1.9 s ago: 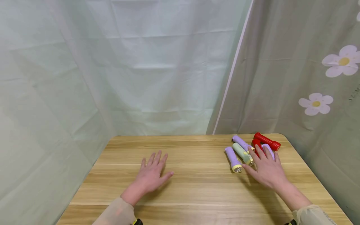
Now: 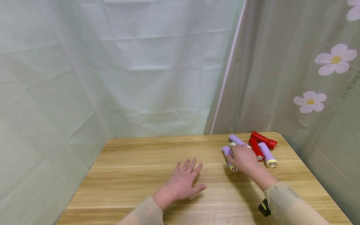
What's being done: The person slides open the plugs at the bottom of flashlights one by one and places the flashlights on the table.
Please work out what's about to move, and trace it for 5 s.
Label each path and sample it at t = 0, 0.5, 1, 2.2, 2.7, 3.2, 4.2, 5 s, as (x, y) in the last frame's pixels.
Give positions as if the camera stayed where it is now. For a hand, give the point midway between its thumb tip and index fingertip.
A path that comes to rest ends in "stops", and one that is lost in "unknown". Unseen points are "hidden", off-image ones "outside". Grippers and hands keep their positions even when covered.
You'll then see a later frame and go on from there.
purple flashlight with yellow rim: (229, 159) (227, 155) (226, 154) (223, 152) (225, 154) (223, 155) (217, 158) (215, 154)
right hand: (224, 155) (223, 158) (223, 159) (218, 152) (218, 151) (214, 152) (209, 156) (208, 156)

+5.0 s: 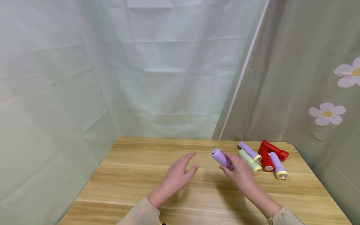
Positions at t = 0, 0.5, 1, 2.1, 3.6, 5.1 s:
purple flashlight with yellow rim: (223, 160) (221, 160) (217, 159) (212, 160) (210, 160) (209, 161)
left hand: (191, 159) (194, 158) (198, 155) (201, 154) (199, 154) (197, 156)
right hand: (215, 162) (214, 162) (211, 162) (206, 162) stops

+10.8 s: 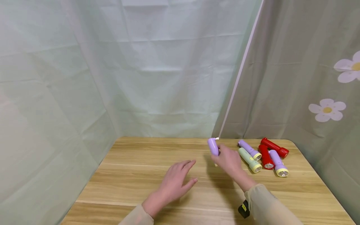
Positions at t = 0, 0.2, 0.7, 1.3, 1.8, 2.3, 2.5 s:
left hand: (190, 170) (188, 174) (188, 178) (189, 179) stops
right hand: (209, 153) (210, 151) (210, 151) (212, 151) (213, 150) (215, 146) unknown

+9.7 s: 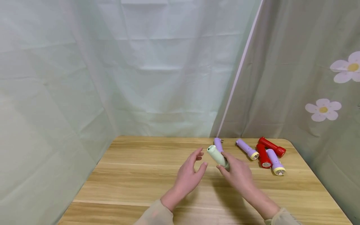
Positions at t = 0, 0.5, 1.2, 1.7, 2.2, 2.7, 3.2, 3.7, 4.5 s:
pale green flashlight: (218, 157) (212, 157) (209, 157) (208, 158) (207, 158) stops
right hand: (214, 160) (207, 161) (204, 162) (203, 161) stops

